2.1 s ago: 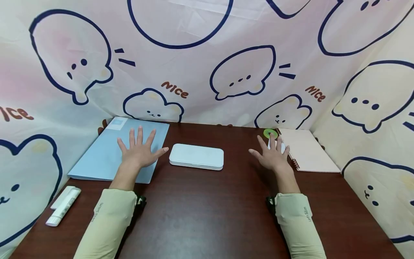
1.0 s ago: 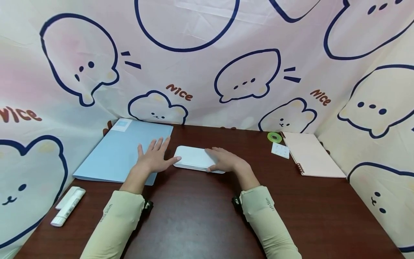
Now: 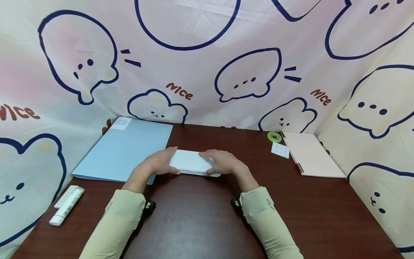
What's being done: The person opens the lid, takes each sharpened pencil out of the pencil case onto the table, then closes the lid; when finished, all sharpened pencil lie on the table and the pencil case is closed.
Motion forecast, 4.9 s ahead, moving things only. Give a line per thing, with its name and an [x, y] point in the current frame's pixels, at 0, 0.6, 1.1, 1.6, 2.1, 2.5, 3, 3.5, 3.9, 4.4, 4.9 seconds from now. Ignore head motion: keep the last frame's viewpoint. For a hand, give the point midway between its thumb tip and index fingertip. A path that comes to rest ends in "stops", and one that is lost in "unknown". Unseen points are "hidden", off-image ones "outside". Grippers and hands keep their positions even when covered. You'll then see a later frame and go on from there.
white pencil case: [195, 163] [195, 162] [194, 161] [194, 161] [196, 159] [196, 154] [197, 155] [197, 157] [197, 153] stops
right hand: [197, 163] [197, 164] [198, 163] [198, 159] [203, 147] [214, 130] [210, 145] [207, 147] [204, 147] [206, 159] [207, 159]

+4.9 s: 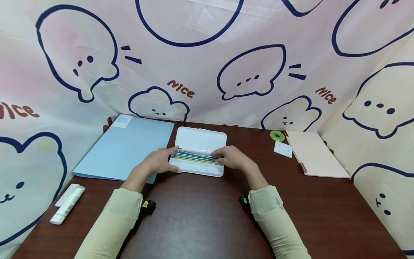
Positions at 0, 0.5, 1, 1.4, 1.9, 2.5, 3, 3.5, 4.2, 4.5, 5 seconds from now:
teal striped pencil: hidden [196, 153] [198, 153] [218, 150] [246, 150] [251, 158] stops
right hand: [209, 158] [209, 156] [211, 155] [230, 152] [255, 153] [261, 159] [259, 159] [246, 150] [206, 159] [206, 161] [215, 153]

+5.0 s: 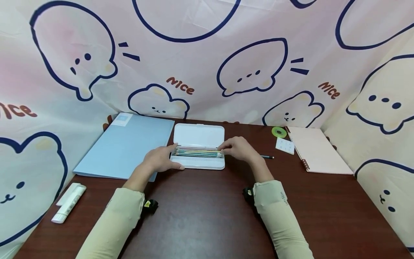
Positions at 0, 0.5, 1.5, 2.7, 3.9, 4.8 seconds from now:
yellow striped pencil: [202, 150] [236, 152] [250, 154] [247, 152] [252, 154] [252, 154]
right hand: [215, 151] [245, 152] [258, 157] [254, 154] [214, 154] [204, 159]

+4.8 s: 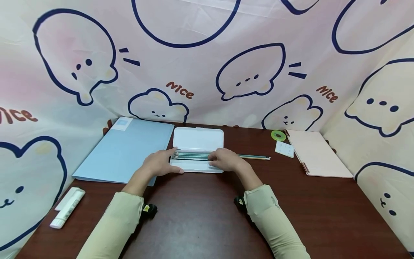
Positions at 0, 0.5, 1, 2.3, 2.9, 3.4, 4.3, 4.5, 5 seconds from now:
blue-gray striped pencil: [195, 155] [195, 155] [201, 153] [246, 156] stops
right hand: [204, 163] [206, 161] [218, 155] [259, 157] [256, 158] [257, 155] [204, 156] [201, 162] [202, 162]

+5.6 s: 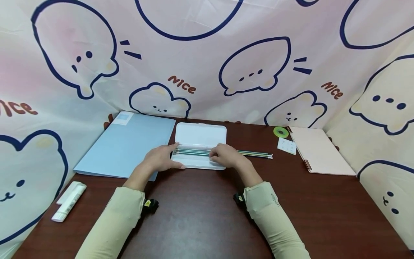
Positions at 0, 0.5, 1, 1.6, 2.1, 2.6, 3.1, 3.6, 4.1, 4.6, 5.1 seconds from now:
yellow striped pencil: [197, 153] [194, 153] [198, 155] [203, 156] [223, 154] [243, 156] [246, 158] [247, 159] [248, 159] [255, 161] [255, 161]
right hand: [206, 158] [204, 159] [205, 157] [212, 156] [231, 154] [251, 157] [253, 158] [253, 157] [250, 155] [236, 150] [208, 154]

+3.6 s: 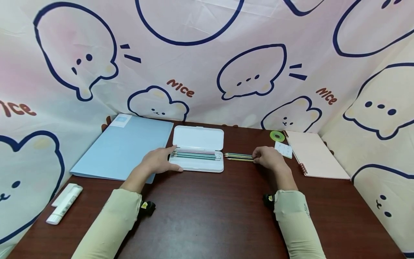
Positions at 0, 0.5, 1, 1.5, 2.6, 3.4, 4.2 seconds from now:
green striped pencil: [195, 157] [195, 157] [195, 157] [195, 157] [195, 157] [211, 149] [246, 155]
right hand: [249, 159] [247, 158] [233, 153] [205, 156] [200, 161] [219, 153] [253, 158]

